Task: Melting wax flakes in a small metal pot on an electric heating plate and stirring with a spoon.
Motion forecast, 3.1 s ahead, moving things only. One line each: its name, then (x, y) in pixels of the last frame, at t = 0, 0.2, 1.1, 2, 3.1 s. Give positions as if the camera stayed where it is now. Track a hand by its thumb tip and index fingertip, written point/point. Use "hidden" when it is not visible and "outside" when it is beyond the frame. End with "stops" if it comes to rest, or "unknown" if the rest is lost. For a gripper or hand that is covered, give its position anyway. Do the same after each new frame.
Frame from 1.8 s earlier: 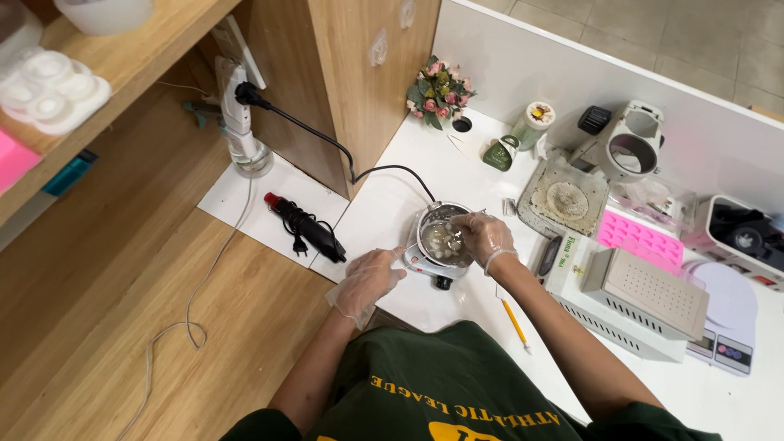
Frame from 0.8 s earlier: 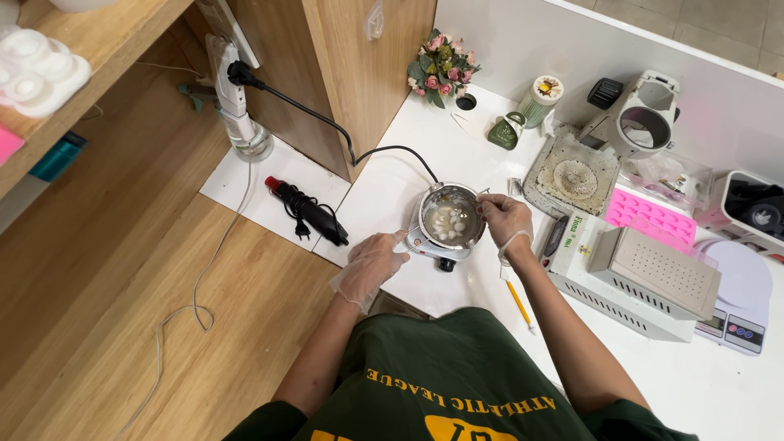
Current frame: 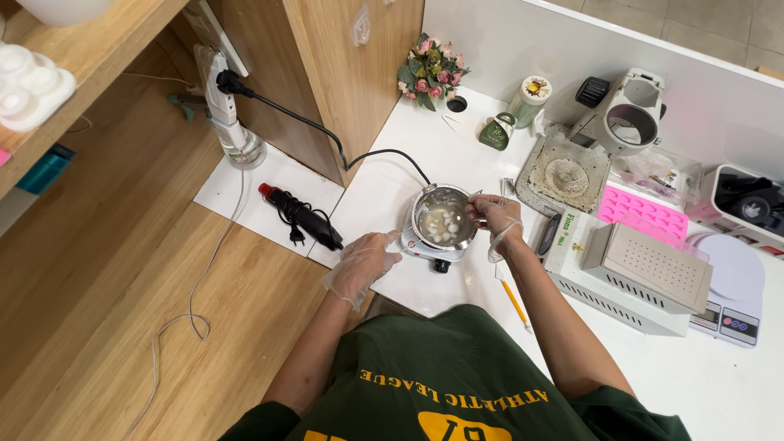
left hand: (400, 258)/(397, 233) (399, 258)/(397, 233) (398, 254)/(398, 228) (386, 233)/(396, 209) (385, 232)/(396, 208)

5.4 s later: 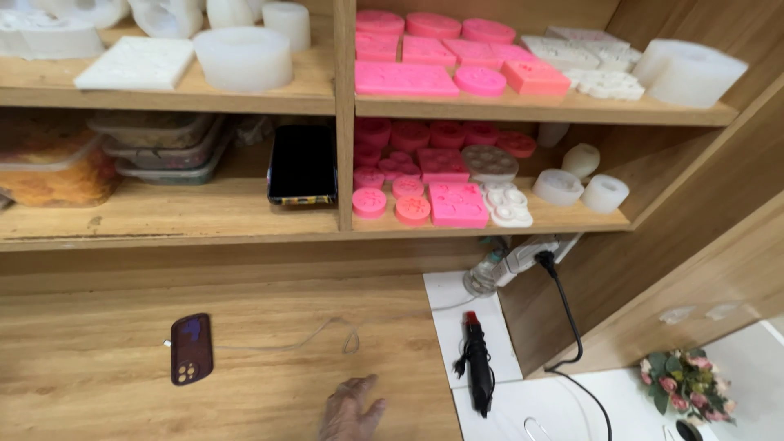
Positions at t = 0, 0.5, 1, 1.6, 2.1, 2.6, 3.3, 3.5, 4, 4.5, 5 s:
left hand: (381, 402)/(369, 372) (525, 424)/(521, 391) outside outside outside outside outside outside outside outside outside

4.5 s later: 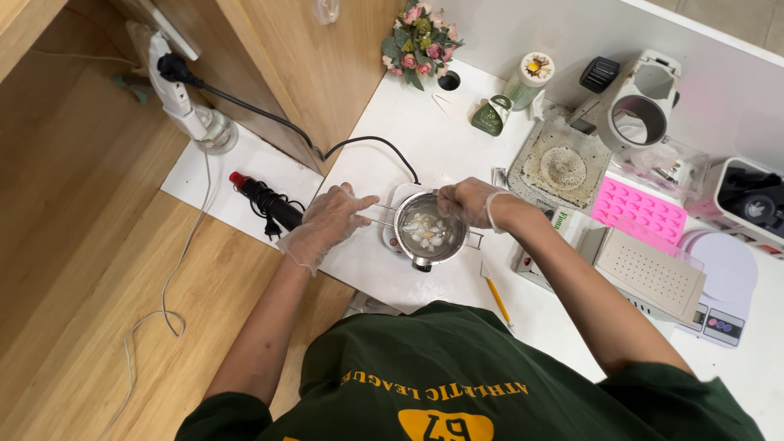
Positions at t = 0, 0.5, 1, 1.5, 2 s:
metal spoon: (435, 214) (482, 201) (489, 203) (468, 190) (467, 201)
left hand: (368, 223)/(377, 202) (381, 242)/(381, 215) (331, 277)/(291, 248) outside outside/(203, 429)
right hand: (439, 203)/(445, 211) (506, 192)/(498, 197) (513, 199)/(507, 196) (499, 195)/(495, 193) (489, 220)/(488, 210)

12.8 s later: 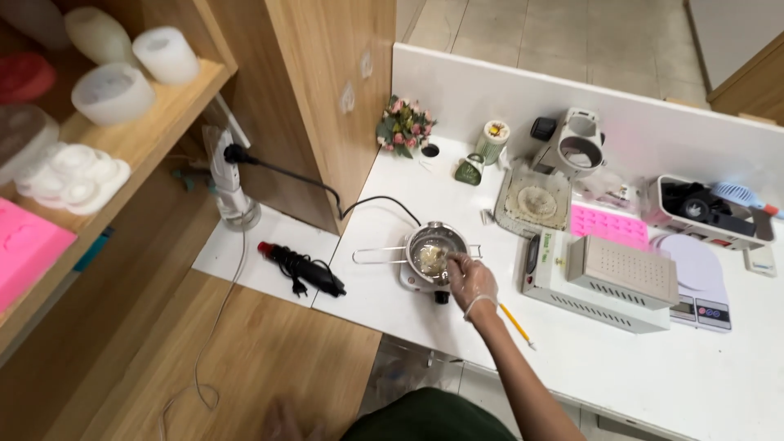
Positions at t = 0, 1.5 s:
right hand: (448, 260)/(449, 258) (464, 255)/(457, 251)

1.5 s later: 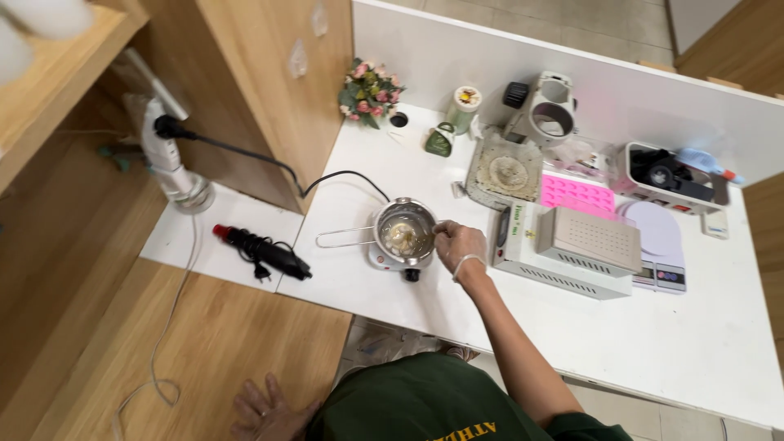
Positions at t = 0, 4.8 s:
left hand: (318, 399)/(266, 375) outside

